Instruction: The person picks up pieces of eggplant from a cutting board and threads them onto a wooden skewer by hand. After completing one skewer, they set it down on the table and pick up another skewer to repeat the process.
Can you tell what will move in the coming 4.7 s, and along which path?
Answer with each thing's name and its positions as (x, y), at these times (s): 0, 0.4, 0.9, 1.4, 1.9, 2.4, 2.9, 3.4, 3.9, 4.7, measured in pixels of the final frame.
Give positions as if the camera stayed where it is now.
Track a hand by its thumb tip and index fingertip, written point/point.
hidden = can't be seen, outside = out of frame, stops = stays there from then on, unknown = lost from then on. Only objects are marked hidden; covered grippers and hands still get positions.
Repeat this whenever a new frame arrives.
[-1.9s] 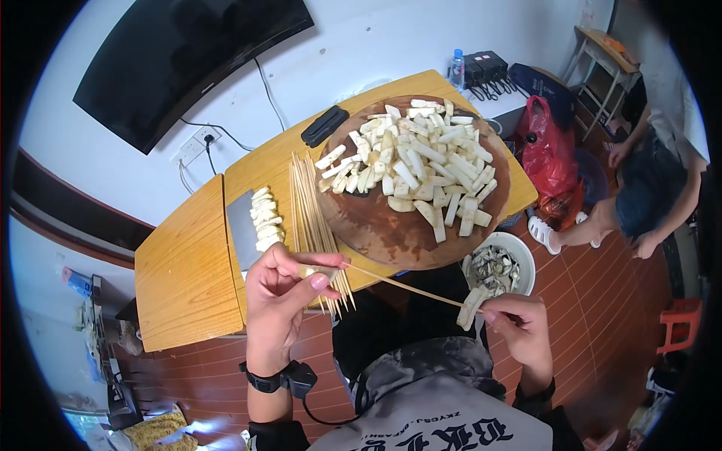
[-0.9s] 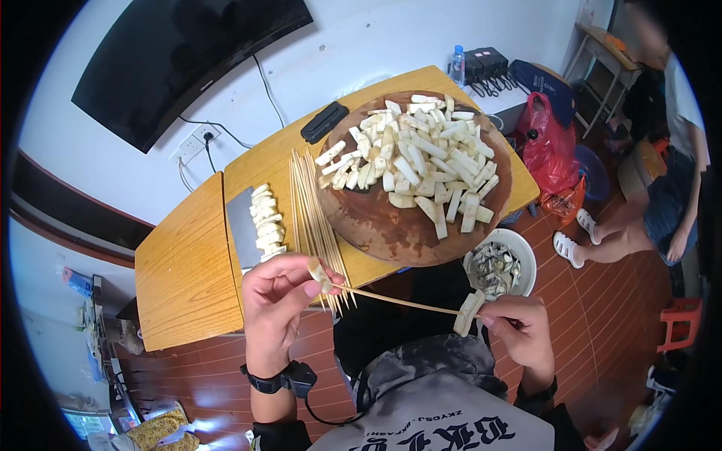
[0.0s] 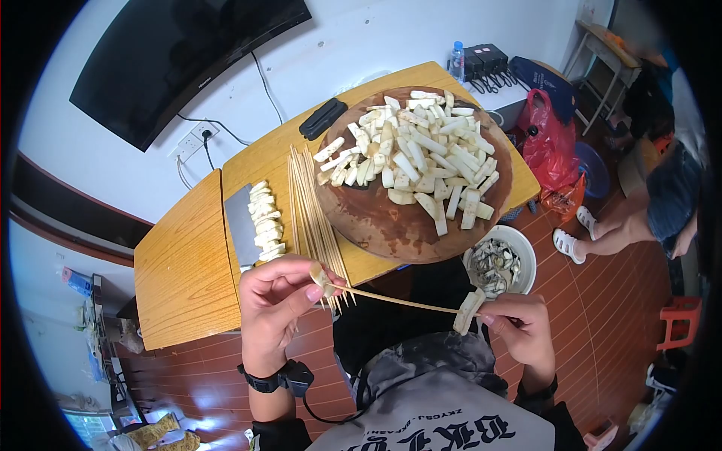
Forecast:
wooden skewer with eggplant pieces: (411, 304) (410, 305) (408, 306) (405, 310) (407, 315) (407, 321) (401, 323) (400, 324) (405, 319) (404, 314)
small peeled eggplant piece: (323, 281) (322, 282) (328, 289) (340, 299) (362, 309) (390, 317) (414, 318) (432, 319) (449, 316) (450, 315)
left hand: (317, 289)/(318, 269) (319, 290)/(319, 272) (326, 300)/(326, 280) (336, 311)/(334, 289) (355, 319)/(359, 300) (380, 329)/(385, 311) (409, 332)/(413, 313) (423, 335)/(431, 316) (444, 331)/(450, 310) (443, 335)/(447, 309)

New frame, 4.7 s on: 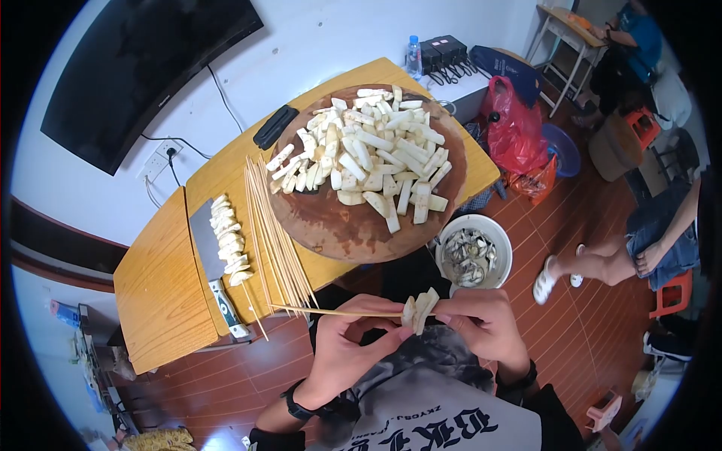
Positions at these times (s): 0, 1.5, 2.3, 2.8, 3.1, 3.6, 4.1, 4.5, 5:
wooden skewer with eggplant pieces: (363, 315) (381, 263) (371, 292) (370, 291) (369, 291) (369, 293) (369, 296) stops
small peeled eggplant piece: (408, 312) (428, 282) (417, 297) (417, 298) (417, 297) (421, 298) (426, 300) (429, 299) (419, 302)
short peeled eggplant wedge: (350, 197) (305, 260) (283, 269) (279, 270) (279, 271) (290, 282) (305, 286) (312, 288) (333, 290)
left hand: (405, 333)/(404, 306) (295, 268)/(294, 238) (270, 277)/(270, 256) (266, 276)/(265, 256) (268, 281)/(264, 259) (284, 293)/(274, 270) (299, 298)/(281, 262) (307, 302)/(288, 263) (328, 306)/(311, 270)
right hand: (447, 316)/(436, 310) (455, 293)/(449, 288) (449, 304)/(442, 301) (447, 304)/(442, 301) (446, 303)/(441, 301) (452, 303)/(444, 300) (454, 302)/(447, 300) (457, 303)/(448, 299) (450, 306)/(442, 303)

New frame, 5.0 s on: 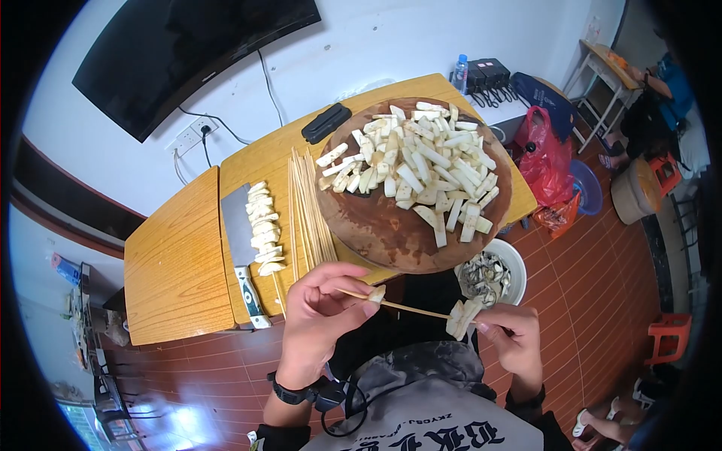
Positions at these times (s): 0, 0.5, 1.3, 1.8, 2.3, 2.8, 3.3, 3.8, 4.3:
wooden skewer with eggplant pieces: (408, 309) (401, 311) (396, 310) (449, 258) (452, 256) (404, 294) stops
small peeled eggplant piece: (453, 317) (449, 319) (442, 317) (443, 314) stops
short peeled eggplant wedge: (377, 295) (401, 305) (438, 311) (483, 293) (486, 288) (439, 309) stops
long peeled eggplant strip: hidden hidden hidden hidden (384, 201) (321, 252) (314, 243) (321, 254) (321, 262)
left hand: (373, 310)/(363, 273) (393, 320)/(383, 282) (433, 326)/(428, 300) (403, 207)/(401, 190) (362, 218)/(365, 211) (326, 275)/(321, 258) (313, 260)/(319, 242) (324, 279)/(317, 247) (318, 277)/(318, 252)
right hand: (482, 323)/(475, 320) (478, 323)/(471, 321) (475, 323)/(466, 319) (505, 310)/(501, 303) (507, 306)/(503, 299) (473, 319)/(467, 314) stops

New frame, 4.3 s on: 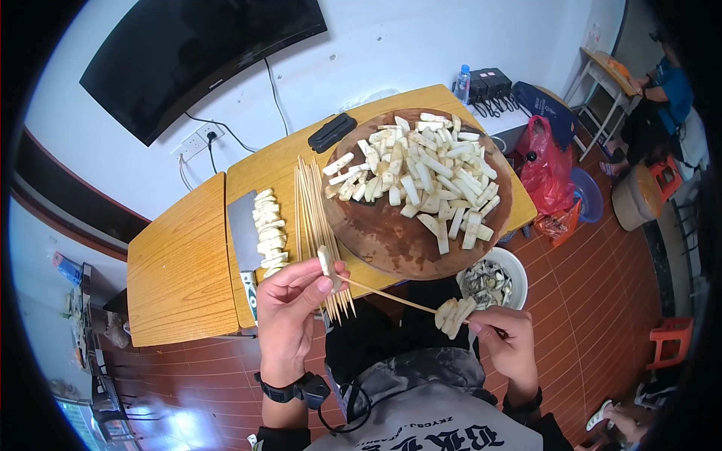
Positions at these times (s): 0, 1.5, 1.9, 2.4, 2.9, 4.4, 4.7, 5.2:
wooden skewer with eggplant pieces: (406, 302) (409, 312) (405, 318) (407, 319) (455, 282) (402, 309) stops
long peeled eggplant strip: (328, 267) (401, 299) (434, 313) (437, 318) (485, 295) (438, 315) stops
tapered peeled eggplant piece: (429, 223) (429, 223) (429, 223) (429, 223) (429, 223) (320, 286) stops
left hand: (325, 282)/(325, 257) (398, 320)/(398, 299) (429, 333)/(429, 311) (430, 335)/(435, 311) (391, 263)/(397, 240) (308, 293)/(311, 271) (312, 295)/(311, 272) (314, 296)/(314, 273)
right hand: (475, 324)/(470, 319) (483, 327)/(475, 322) (483, 330)/(474, 326) (482, 330)/(473, 327) (511, 318)/(506, 314) (474, 329)/(469, 325) stops

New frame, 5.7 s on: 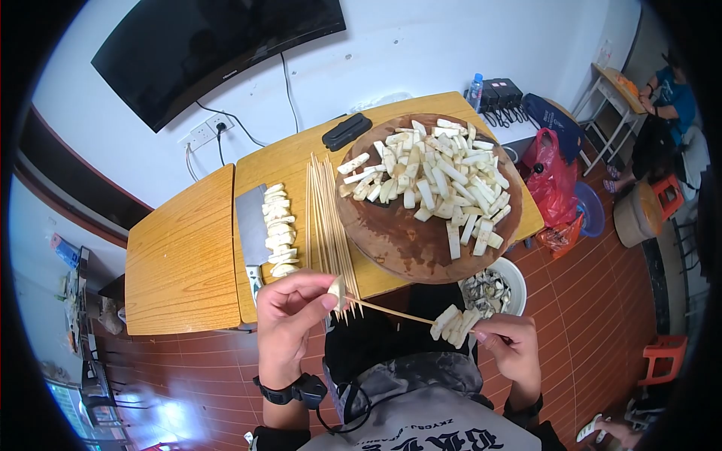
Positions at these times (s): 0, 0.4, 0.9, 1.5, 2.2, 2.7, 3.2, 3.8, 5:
wooden skewer with eggplant pieces: (410, 317) (410, 319) (408, 320) (408, 322) (407, 328) (407, 331) stops
long peeled eggplant strip: (443, 322) (446, 323) (447, 324) (449, 327) (453, 331) stops
tapered peeled eggplant piece: (337, 293) (341, 300) (346, 303) (351, 307) (356, 317) (357, 320) (361, 321) (362, 322) (372, 328)
left hand: (332, 300)/(332, 279) (338, 307)/(338, 287) (345, 314)/(343, 292) (351, 319)/(349, 297) (353, 330)/(353, 307) (354, 333)/(355, 310) (358, 337)/(358, 312) (360, 337)/(357, 314) (366, 342)/(369, 321)
right hand: (480, 333)/(474, 329) (482, 333)/(476, 329) (482, 334)/(477, 330) (484, 334)/(479, 331) (485, 334)/(480, 333) (486, 338)/(482, 336) stops

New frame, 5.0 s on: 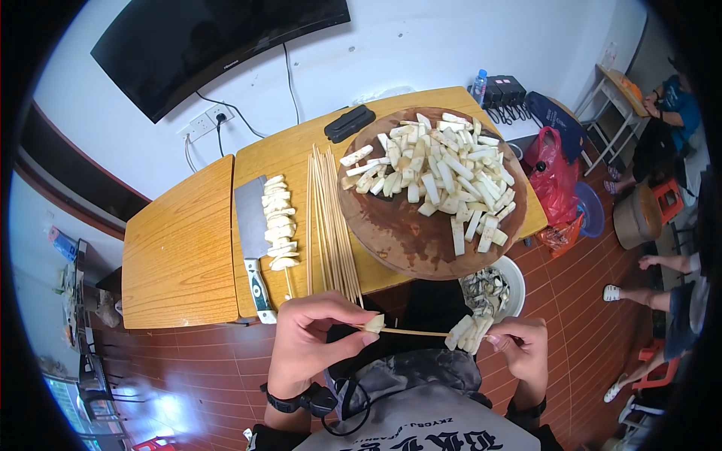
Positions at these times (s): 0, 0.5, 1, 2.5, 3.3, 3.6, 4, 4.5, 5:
wooden skewer with eggplant pieces: (411, 331) (413, 333) (415, 331) (390, 332) (393, 327) (393, 327) (394, 324) (489, 264) (498, 258)
long peeled eggplant strip: (458, 333) (459, 333) (452, 332) (433, 334) (430, 329) (428, 328) (426, 325) hidden hidden
tapered peeled eggplant piece: (375, 325) (378, 326) (387, 323) (423, 334) (419, 328) (418, 326) (416, 322) (495, 282) (509, 279)
flat rectangular eggplant strip: (458, 237) (458, 237) (458, 237) (458, 237) (458, 237) (458, 237) (458, 237) (458, 237) (427, 236)
left hand: (369, 340)/(372, 319) (372, 341)/(375, 320) (384, 337)/(385, 318) (420, 347)/(421, 323) (419, 339)/(420, 320) (420, 336)/(421, 320) (418, 332)/(419, 316) (460, 273)/(449, 258) (423, 249)/(418, 235)
right hand: (492, 334)/(488, 335) (493, 335)/(489, 335) (490, 338)/(486, 335) (468, 340)/(462, 339) (472, 337)/(465, 334) (473, 338)/(464, 335) (472, 336)/(464, 333) (520, 310)/(516, 308) (532, 310)/(528, 306)

